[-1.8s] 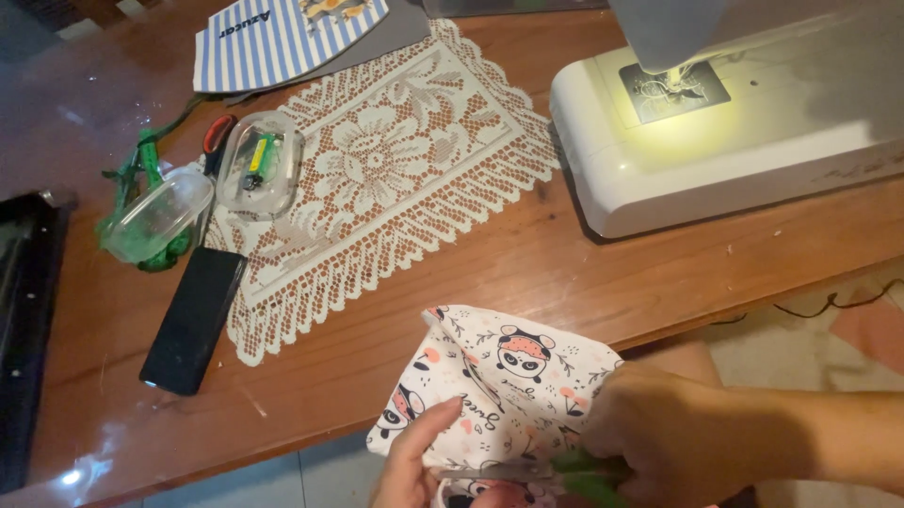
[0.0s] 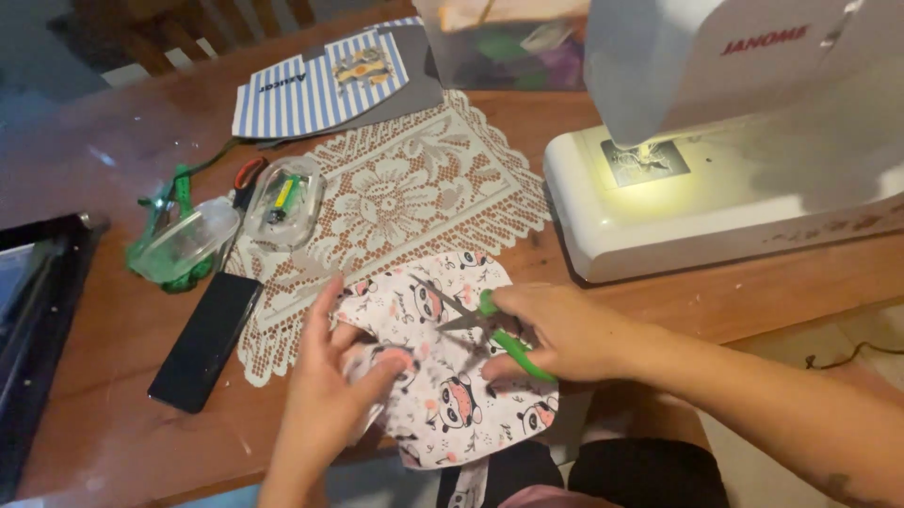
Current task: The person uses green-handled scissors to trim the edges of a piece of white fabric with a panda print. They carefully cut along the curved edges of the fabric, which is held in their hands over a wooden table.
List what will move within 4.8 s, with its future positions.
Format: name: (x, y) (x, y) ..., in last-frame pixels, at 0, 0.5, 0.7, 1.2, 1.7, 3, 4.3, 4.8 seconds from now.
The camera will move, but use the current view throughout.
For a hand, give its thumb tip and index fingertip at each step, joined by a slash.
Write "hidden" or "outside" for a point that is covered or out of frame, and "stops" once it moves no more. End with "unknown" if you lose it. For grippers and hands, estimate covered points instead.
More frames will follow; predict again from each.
green-handled scissors: (489, 323) (487, 298) (493, 292) (531, 351) (579, 356) (619, 248) (526, 270) (514, 280)
white panda-print fabric bib: (449, 360) (453, 354) (453, 354) (459, 346) (461, 323) (462, 298) (484, 253) (493, 256)
right hand: (488, 380)/(504, 337) (479, 344)/(515, 311) (486, 339)/(515, 308) (510, 398)/(549, 360) (562, 410)/(551, 385) (593, 280)/(600, 294) (517, 316)/(562, 302) (508, 319)/(558, 307)

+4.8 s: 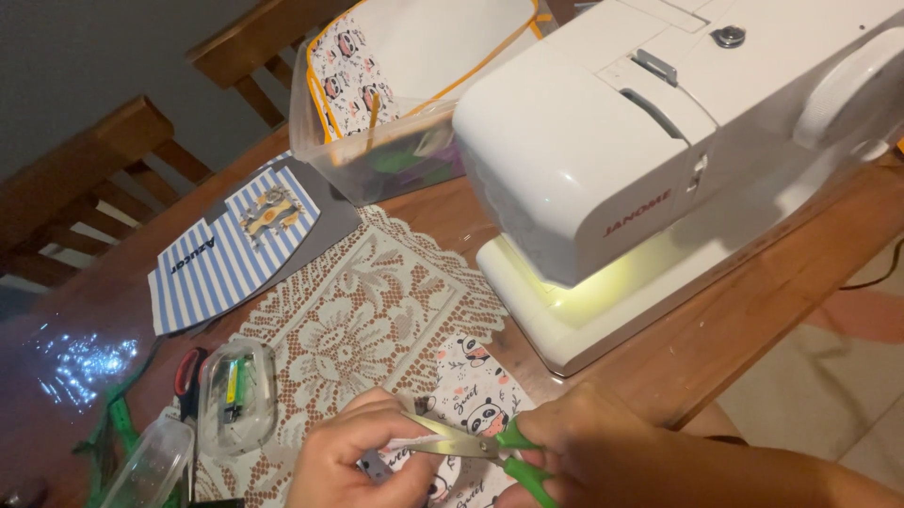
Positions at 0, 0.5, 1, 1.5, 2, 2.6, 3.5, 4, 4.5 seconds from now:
green-handled scissors: (494, 447) (505, 452) (508, 457) (519, 453) (524, 454) (525, 423) (527, 443) (528, 457) (533, 458)
white panda-print fabric bib: (463, 430) (465, 434) (471, 434) stops
left hand: (436, 445)/(446, 432) (439, 452)/(450, 444) (444, 454)/(468, 443) (448, 462)/(452, 461) (462, 470)/(459, 465) (475, 473)/(470, 465) (467, 461)/(482, 445) (469, 474)/(471, 469) (480, 471)/(473, 484)
right hand: (504, 498)/(548, 464) outside/(566, 460) (534, 480)/(575, 463) (536, 493)/(576, 455) (540, 484)/(588, 447) (539, 494)/(569, 476) (542, 507)/(589, 438) outside/(584, 445) (551, 504)/(593, 439)

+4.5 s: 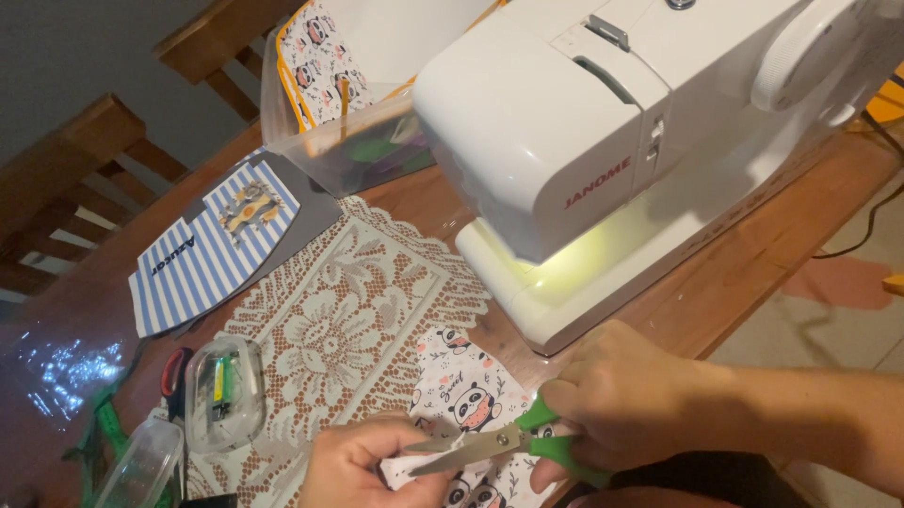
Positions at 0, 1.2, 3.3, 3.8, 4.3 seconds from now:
green-handled scissors: (516, 439) (519, 424) hidden outside outside
white panda-print fabric bib: (463, 423) (458, 425) (438, 428) (431, 435) (431, 435)
left hand: (463, 454)/(456, 467) (469, 459)/(463, 436) (366, 314)/(342, 282) outside/(609, 466) outside/(420, 498)
right hand: (533, 482)/(575, 417) (551, 463)/(587, 409) unknown

